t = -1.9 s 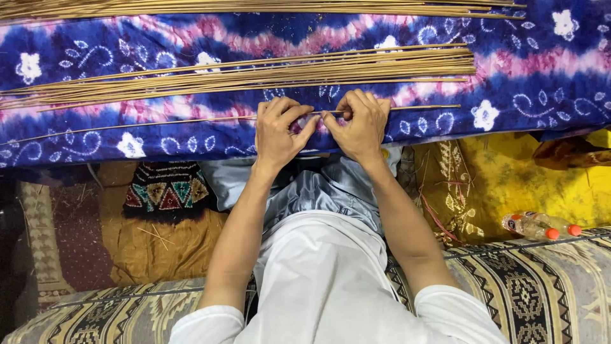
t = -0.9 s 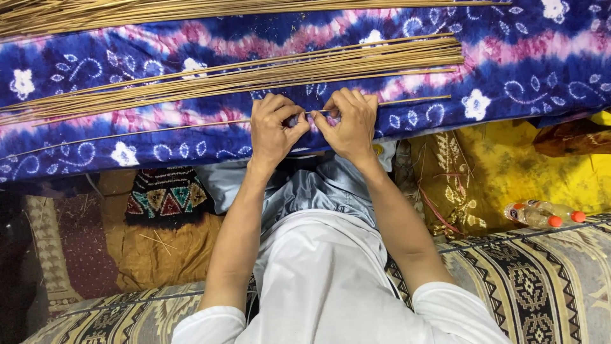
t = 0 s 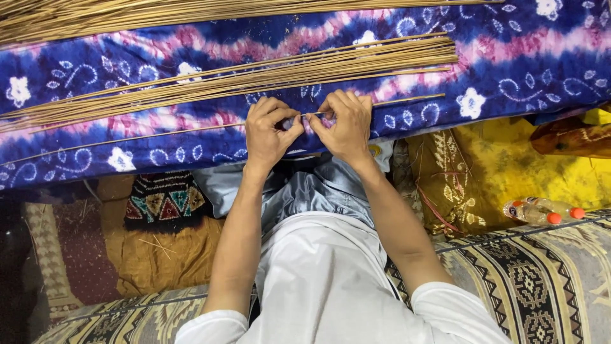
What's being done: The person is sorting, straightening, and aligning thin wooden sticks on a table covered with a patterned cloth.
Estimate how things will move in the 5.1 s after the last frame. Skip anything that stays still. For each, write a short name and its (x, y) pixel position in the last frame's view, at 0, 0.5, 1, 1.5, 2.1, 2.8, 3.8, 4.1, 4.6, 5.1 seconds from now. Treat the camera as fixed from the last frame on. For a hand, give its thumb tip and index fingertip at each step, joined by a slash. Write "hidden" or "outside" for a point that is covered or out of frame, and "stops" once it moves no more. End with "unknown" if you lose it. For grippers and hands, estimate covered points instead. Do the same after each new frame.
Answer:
thin wooden stick: (220, 126) (216, 128) (216, 127) (214, 127) (219, 127) (246, 118) (246, 118) (246, 117) (247, 118) (249, 123)
left hand: (299, 115)/(298, 117) (297, 118)/(297, 118) (301, 115)/(297, 116) (299, 114)/(296, 116) (298, 117)/(297, 118) (335, 115)/(330, 118) (331, 121)/(332, 115) (331, 118)/(333, 116) (331, 117)/(331, 119) (328, 118)/(329, 121)
right hand: (306, 116)/(322, 115) (307, 119)/(320, 116) (307, 116)/(320, 116) (307, 117)/(321, 116) (308, 117)/(321, 116) (344, 119)/(355, 119) stops

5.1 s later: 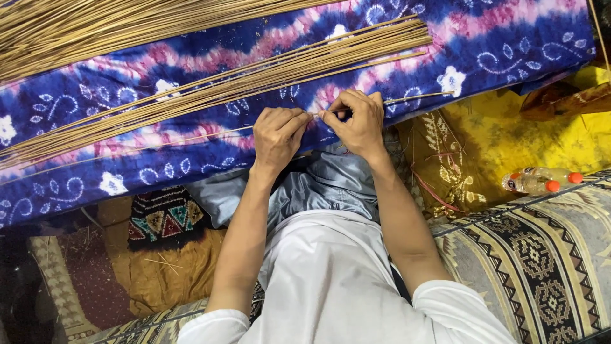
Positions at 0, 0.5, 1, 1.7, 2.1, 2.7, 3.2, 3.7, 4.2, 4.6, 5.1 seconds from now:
thin wooden stick: (229, 131) (229, 124) (205, 128) (190, 128) (193, 127) (193, 131) (193, 127) (193, 128) (193, 129) (194, 131) (192, 135)
left hand: (307, 115)/(309, 118) (295, 106)/(298, 105) (278, 102)/(274, 99) (270, 111)/(269, 102) (268, 109)/(270, 107) (267, 112)/(269, 110) (270, 112)/(264, 99) (273, 113)/(266, 108) (267, 111)/(268, 108) (270, 113)/(271, 111) (271, 115)/(271, 114)
right hand: (320, 112)/(332, 113) (320, 112)/(330, 113) (307, 109)/(315, 108) (283, 105)/(292, 102) (282, 104)/(291, 102) (280, 105)/(291, 106) (283, 104)/(292, 105) (282, 107)/(290, 104) (286, 106)/(291, 105) (282, 109)/(295, 106) (282, 109)/(298, 107)

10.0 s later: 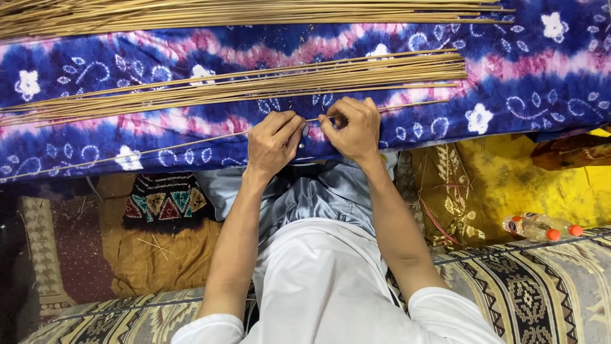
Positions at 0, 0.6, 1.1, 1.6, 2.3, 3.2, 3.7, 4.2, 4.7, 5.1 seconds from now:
thin wooden stick: (223, 136) (223, 124) (226, 122) (225, 123) (221, 125) (221, 124) (215, 127) (205, 128) stops
left hand: (303, 121)/(304, 121) (296, 110)/(299, 108) (307, 117)/(302, 118) (302, 119)/(299, 120) (296, 120)/(297, 121) (301, 119)/(299, 122) (300, 120)/(298, 122) (300, 122)/(296, 124) (296, 122)/(295, 123) (301, 119)/(297, 122)

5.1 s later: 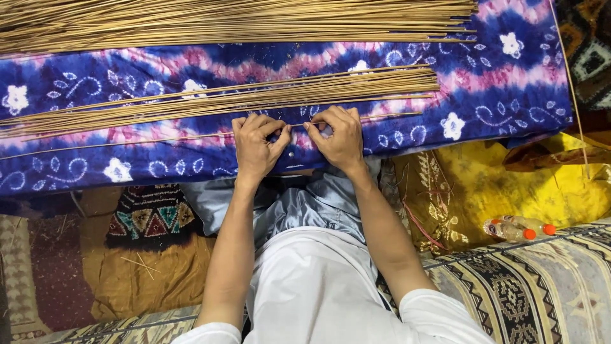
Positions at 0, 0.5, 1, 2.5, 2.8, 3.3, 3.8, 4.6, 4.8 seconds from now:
thin wooden stick: (199, 136) (201, 135) (206, 132) (201, 123) (177, 75) (188, 51) (186, 42) (186, 41) (183, 50)
left hand: (289, 126)/(286, 130) (292, 125)/(290, 128) (288, 125)/(288, 125) (278, 106)/(280, 103) (267, 66)/(265, 66) (275, 39)/(274, 42) (272, 31)/(270, 34) (269, 30)/(263, 37) (272, 33)/(266, 37)
right hand: (304, 124)/(312, 124) (303, 123)/(314, 125) (301, 123)/(311, 121) (317, 102)/(314, 99) (320, 61)/(319, 59) (316, 33)/(312, 30) (320, 30)/(318, 27) (324, 32)/(325, 32) (328, 36)/(327, 33)

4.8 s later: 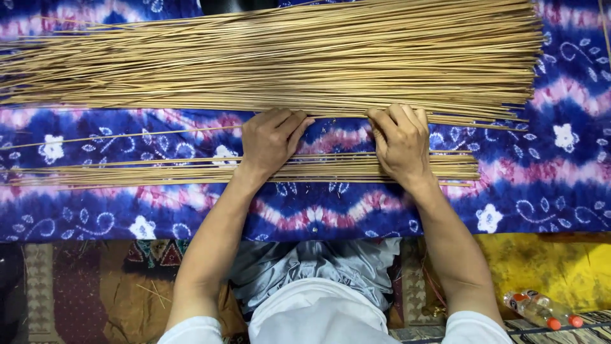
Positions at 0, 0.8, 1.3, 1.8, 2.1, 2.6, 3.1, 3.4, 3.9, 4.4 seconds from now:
thin wooden stick: (218, 128) (225, 233) (248, 235) (272, 224) (285, 218) (323, 213) (375, 218) (400, 220) (410, 225) (402, 225)
left hand: (311, 118)/(304, 119) (315, 236)/(313, 232) (310, 235)/(309, 235) (299, 223)/(298, 222) (288, 219)/(287, 218) (277, 215)/(278, 214) (278, 216)/(284, 214) (242, 219)/(253, 214) (236, 220)/(252, 213) (231, 222)/(247, 214)
right hand: (369, 120)/(368, 116) (344, 230)/(342, 227) (330, 234)/(330, 230) (335, 224)/(336, 222) (345, 219)/(346, 216) (358, 215)/(357, 212) (356, 220)/(351, 216) (387, 216)/(384, 212) (402, 217)/(397, 213) (395, 219)/(391, 216)

